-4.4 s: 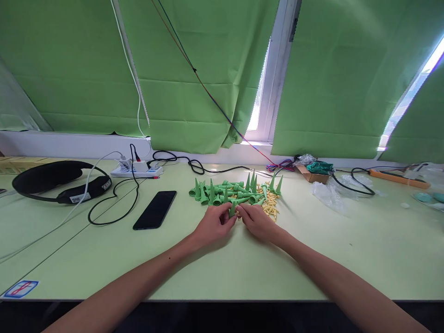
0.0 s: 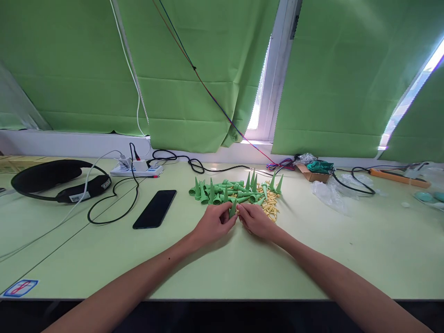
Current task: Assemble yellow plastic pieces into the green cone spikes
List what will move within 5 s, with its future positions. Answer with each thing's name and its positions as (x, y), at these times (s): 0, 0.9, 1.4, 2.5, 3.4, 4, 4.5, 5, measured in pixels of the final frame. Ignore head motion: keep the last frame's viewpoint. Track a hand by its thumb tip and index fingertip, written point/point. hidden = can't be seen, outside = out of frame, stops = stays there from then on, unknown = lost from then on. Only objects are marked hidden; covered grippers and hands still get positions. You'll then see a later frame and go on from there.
left hand: (236, 215)/(226, 221) (236, 218)/(228, 224) (236, 219)/(228, 225) (237, 217)/(226, 224) (237, 218)/(226, 224) (238, 217)/(227, 224) (238, 217)/(237, 219) (234, 214)/(229, 219)
right hand: (237, 205)/(244, 220) (237, 207)/(244, 221) (237, 207)/(245, 222) (237, 208)/(244, 221) (237, 207)/(244, 222) (237, 208)/(247, 220) (237, 202)/(250, 222) (244, 196)/(250, 212)

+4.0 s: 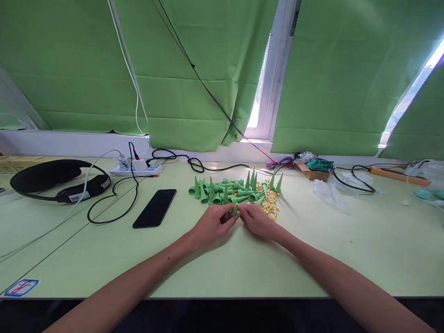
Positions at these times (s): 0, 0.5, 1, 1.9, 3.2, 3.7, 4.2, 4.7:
green plastic cone spike: (234, 211) (234, 212) (229, 207) (227, 202) stops
green plastic cone spike: hidden hidden hidden hidden hidden (256, 193) (246, 194) (239, 200)
left hand: (238, 216)/(227, 223) (238, 215)/(237, 218) (234, 213)/(228, 218) (231, 208)/(222, 214) (240, 229)/(239, 234) (239, 228)/(239, 234) (240, 210)/(242, 213) (240, 206)/(238, 208)
right hand: (236, 207)/(247, 219) (237, 201)/(250, 220) (244, 195)/(250, 210) (254, 187)/(257, 196) (256, 203)/(253, 196) (259, 192)/(257, 188) (256, 192)/(253, 191) (252, 198)/(243, 197)

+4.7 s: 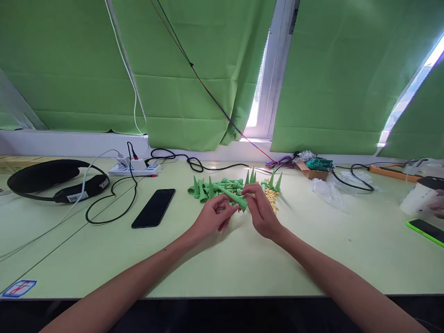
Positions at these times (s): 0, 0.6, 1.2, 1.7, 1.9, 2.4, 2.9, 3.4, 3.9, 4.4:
green plastic cone spike: (238, 200) (234, 206) (236, 212) (235, 212) (236, 213) (236, 214) (236, 213) (235, 220) (239, 221) (239, 221)
left hand: (239, 205)/(237, 207) (239, 210)/(235, 208) (239, 219)/(229, 224) (241, 221)/(228, 224) (244, 223)/(225, 228) (245, 236)/(226, 239) (245, 228)/(226, 236) (237, 210)/(226, 224) (237, 210)/(226, 223) (237, 207)/(229, 218)
right hand: (250, 197)/(242, 196) (244, 199)/(239, 195) (262, 186)/(259, 187) (261, 198)/(257, 198) (262, 199)/(258, 198) (262, 200)/(260, 204) (262, 198)/(261, 199) (246, 194)/(249, 204) (243, 197)/(249, 209) (243, 199)/(249, 210)

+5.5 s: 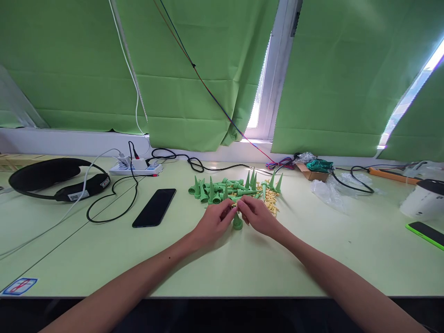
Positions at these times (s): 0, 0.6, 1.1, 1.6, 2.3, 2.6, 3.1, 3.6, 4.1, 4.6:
green plastic cone spike: (237, 221) (234, 223) (236, 213) (232, 211) (228, 208) (228, 208) (228, 207) (227, 205) stops
small yellow plastic piece: (234, 205) (244, 196) (241, 198) (239, 203) (234, 205) (234, 205) (234, 206) (234, 206) (235, 207) hidden
left hand: (236, 208)/(235, 216) (235, 206)/(230, 216) (241, 220)/(229, 225) (239, 207)/(225, 216) (233, 198)/(218, 210) (234, 198)/(218, 210) (233, 198)/(219, 211) (232, 200)/(219, 212) (234, 204)/(228, 213) (236, 207)/(232, 214)
right hand: (238, 201)/(245, 214) (245, 193)/(249, 203) (242, 196)/(244, 202) (240, 198)/(243, 199) (236, 206)/(236, 210) (236, 206)/(236, 210) (236, 207)/(237, 212) (236, 206)/(239, 213) (237, 208)/(242, 215) (238, 207)/(250, 216)

